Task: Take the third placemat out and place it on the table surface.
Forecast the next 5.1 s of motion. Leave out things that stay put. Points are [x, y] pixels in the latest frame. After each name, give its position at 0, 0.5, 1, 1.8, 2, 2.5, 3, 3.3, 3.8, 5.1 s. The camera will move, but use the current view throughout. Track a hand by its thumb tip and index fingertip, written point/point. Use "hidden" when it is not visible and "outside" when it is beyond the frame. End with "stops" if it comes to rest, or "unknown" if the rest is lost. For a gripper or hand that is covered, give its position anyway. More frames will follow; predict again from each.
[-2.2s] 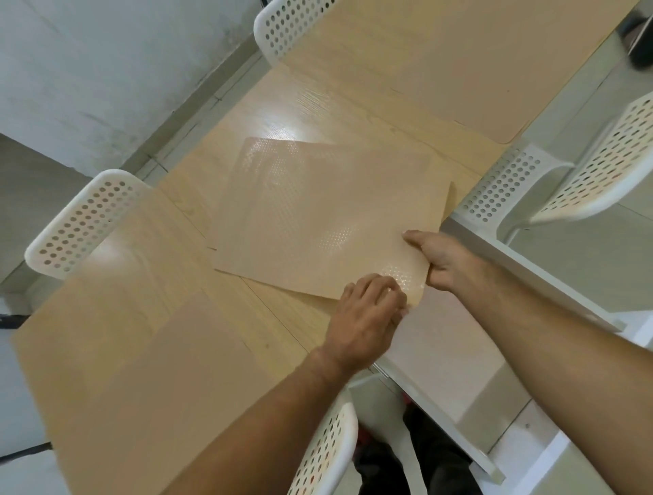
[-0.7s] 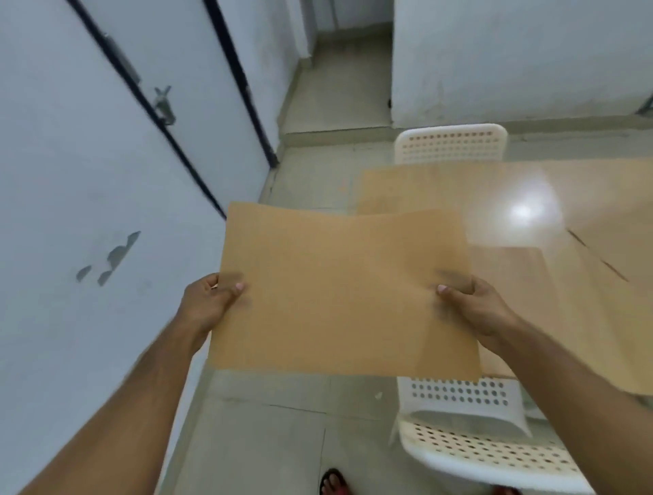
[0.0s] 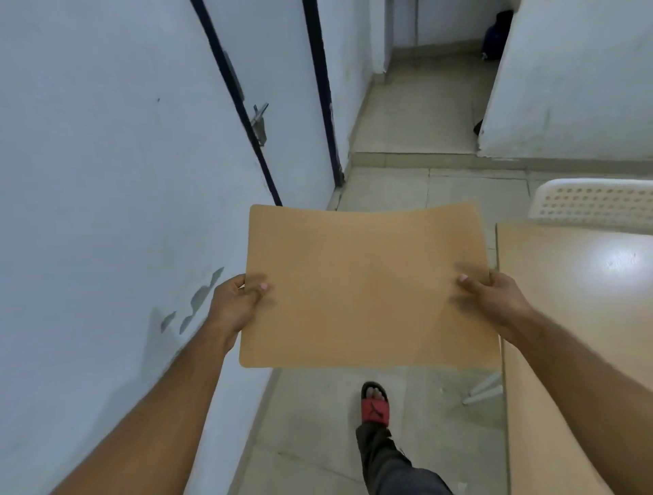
tan placemat: [367, 288] [413, 167] [530, 137] outside [644, 212] [613, 246] [620, 269] [618, 272] [615, 273] [610, 275]
left hand: [268, 282]/[265, 276] [342, 146]/[344, 144] [495, 91]/[499, 89] outside outside outside outside outside outside outside
right hand: [461, 275]/[458, 271] [486, 175]/[486, 177] [581, 183]/[588, 185] [610, 247]/[617, 259] [560, 226]/[565, 235] [529, 245]/[529, 256] [538, 258]/[519, 272] [542, 262]/[514, 276] [547, 260]/[517, 275] [543, 266]/[517, 282]

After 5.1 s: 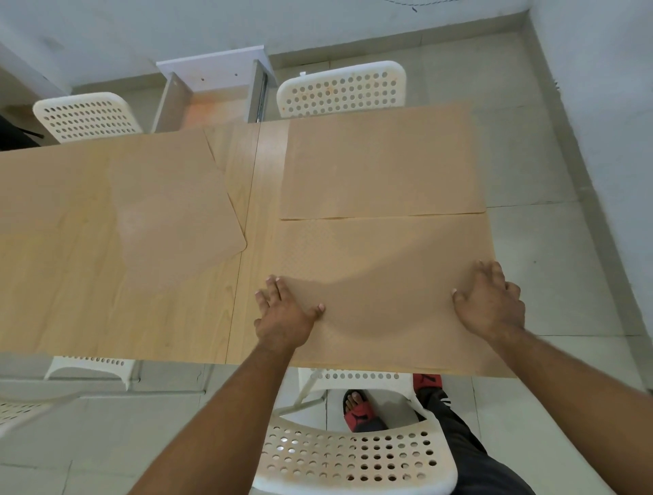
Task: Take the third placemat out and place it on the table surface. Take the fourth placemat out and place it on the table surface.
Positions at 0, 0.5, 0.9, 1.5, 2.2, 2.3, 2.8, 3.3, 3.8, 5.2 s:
tan placemat: [388, 291] [389, 292] [389, 291] [378, 294] [374, 291] [375, 292] [392, 286] [399, 286] [395, 292] [375, 285]
left hand: [322, 303]/[275, 277] [325, 303]/[277, 277] [323, 301]/[276, 276] [425, 301]/[410, 270] [399, 330]/[383, 289] [355, 310]/[331, 275] [333, 310]/[311, 277] [332, 285]/[311, 255] [337, 266]/[320, 236] [198, 445]/[178, 399]
right hand: [456, 288]/[480, 263] [459, 288]/[482, 262] [460, 287]/[482, 263] [436, 249]/[451, 219] [443, 330]/[458, 294] [443, 330]/[458, 293] [368, 289]/[381, 259] [350, 274]/[362, 241] [344, 272]/[348, 242] [255, 410]/[260, 353]

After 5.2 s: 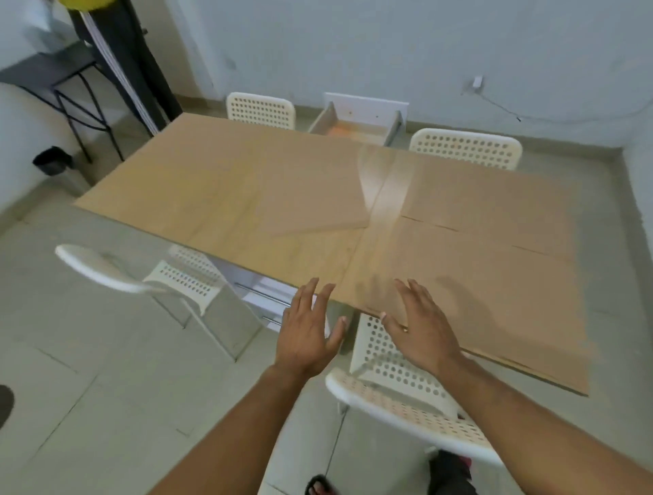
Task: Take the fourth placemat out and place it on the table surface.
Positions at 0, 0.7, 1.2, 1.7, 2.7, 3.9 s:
tan placemat: [311, 192] [311, 192] [318, 184] [320, 185] [311, 191] [191, 198]
left hand: [343, 317]/[330, 285] [257, 261]/[258, 243] [291, 229]/[297, 216] [303, 231]/[311, 209] [270, 163]/[271, 156] [81, 161]/[80, 166]
right hand: [385, 313]/[396, 279] [306, 251]/[324, 235] [331, 214]/[360, 208] [341, 207]/[345, 216] [309, 213]/[308, 208] [229, 179]/[230, 175]

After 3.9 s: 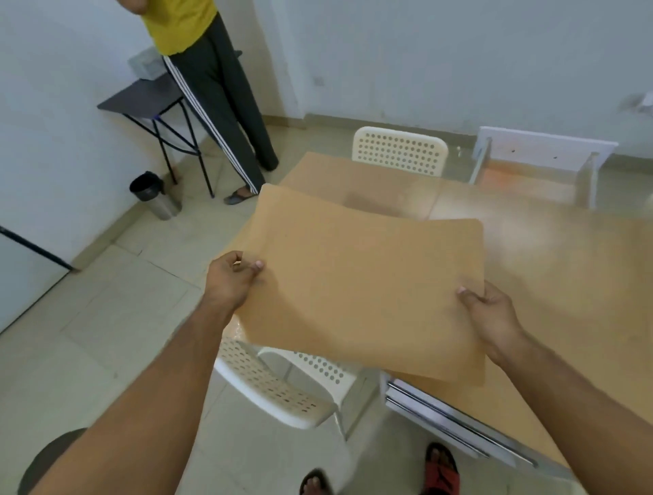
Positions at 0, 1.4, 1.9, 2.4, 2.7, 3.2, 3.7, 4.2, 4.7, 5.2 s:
tan placemat: [362, 286] [306, 275] [308, 276] [309, 277] [310, 278] [312, 281] [311, 280] [308, 288] [310, 289] [313, 289]
left hand: [264, 260]/[258, 264] [231, 237]/[234, 235] [239, 237]/[238, 232] [241, 243]/[240, 234] [246, 248]/[243, 229] [248, 247]/[241, 227] [261, 239]/[262, 222] [304, 278]/[311, 260] [271, 266]/[280, 246] [260, 258]/[264, 239]
right hand: [460, 289]/[455, 279] [344, 269]/[354, 273] [337, 270]/[367, 267] [323, 270]/[357, 265] [320, 270]/[356, 265] [317, 270]/[355, 264] [328, 258]/[358, 250] [327, 250]/[353, 242] [310, 283]/[338, 271] [278, 247]/[299, 234]

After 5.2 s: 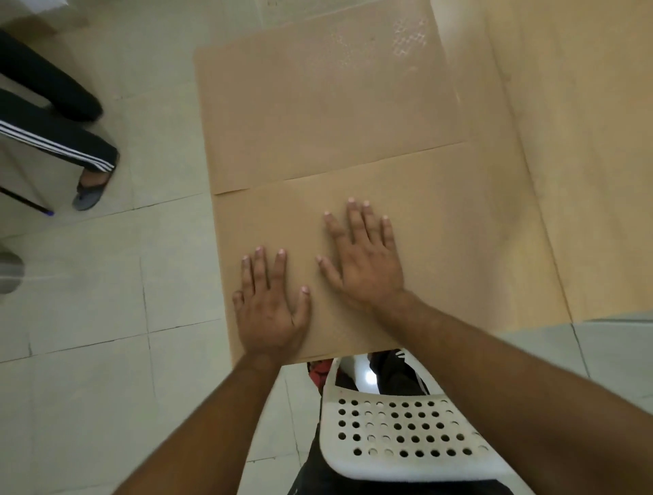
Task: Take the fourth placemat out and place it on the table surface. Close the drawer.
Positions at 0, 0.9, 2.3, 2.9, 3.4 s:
tan placemat: [352, 255] [372, 263] [392, 222] [392, 222] hidden
left hand: [302, 288]/[277, 253] [286, 235]/[267, 203] outside outside outside
right hand: [322, 255]/[333, 210] [344, 220]/[356, 178] outside outside outside

